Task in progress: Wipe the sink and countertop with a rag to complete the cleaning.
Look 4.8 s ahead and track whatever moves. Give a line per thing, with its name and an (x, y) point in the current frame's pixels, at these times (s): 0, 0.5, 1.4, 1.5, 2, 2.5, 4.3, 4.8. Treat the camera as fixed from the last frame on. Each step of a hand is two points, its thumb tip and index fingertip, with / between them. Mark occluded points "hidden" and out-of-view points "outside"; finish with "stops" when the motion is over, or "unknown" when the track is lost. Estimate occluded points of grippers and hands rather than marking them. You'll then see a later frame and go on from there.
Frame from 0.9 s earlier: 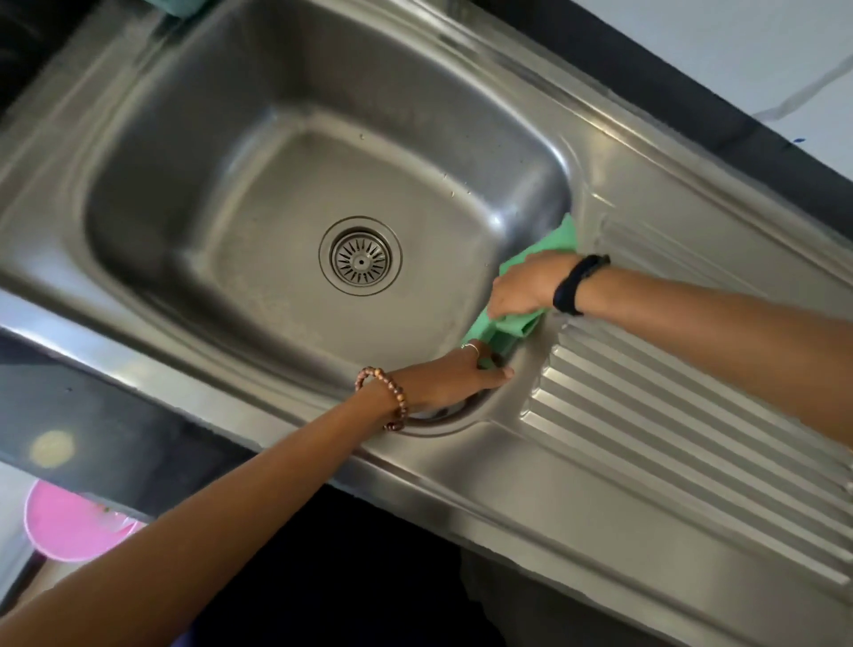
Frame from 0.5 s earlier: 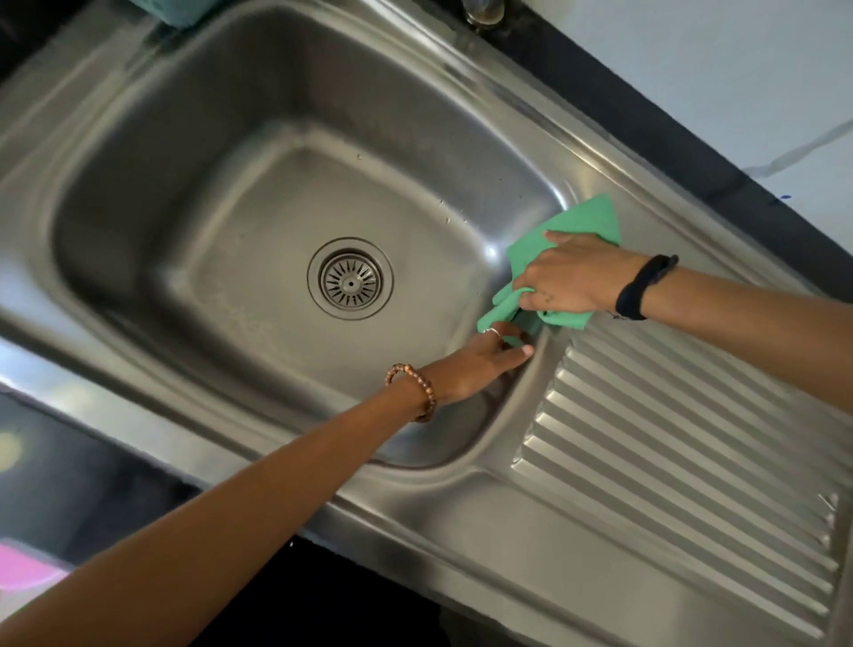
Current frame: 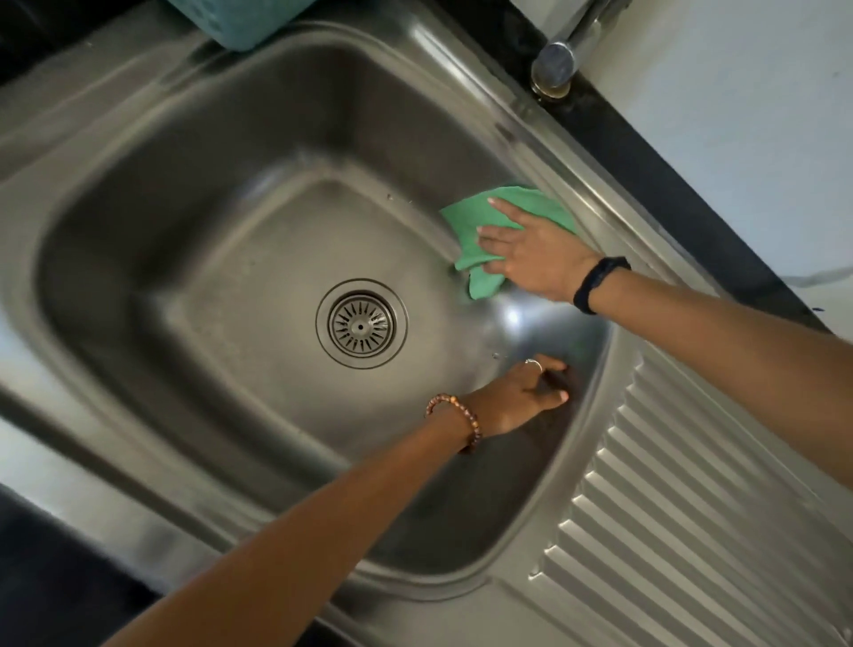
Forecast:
green cleaning rag: (496, 233) (526, 255) (437, 169) (390, 146) (375, 166) (336, 222) (207, 241) (345, 340)
left hand: (559, 390)/(561, 369) (453, 336)/(455, 272) (247, 234)/(259, 195) (252, 240)/(263, 201) (238, 255)/(243, 222) (244, 255)/(283, 263) unknown
right hand: (511, 270)/(493, 261) (540, 292)/(511, 280) (448, 193)/(434, 197) (408, 153)/(366, 154) (395, 198)/(377, 179) (388, 174)/(352, 142) (415, 368)/(468, 205) (552, 199)/(492, 64)

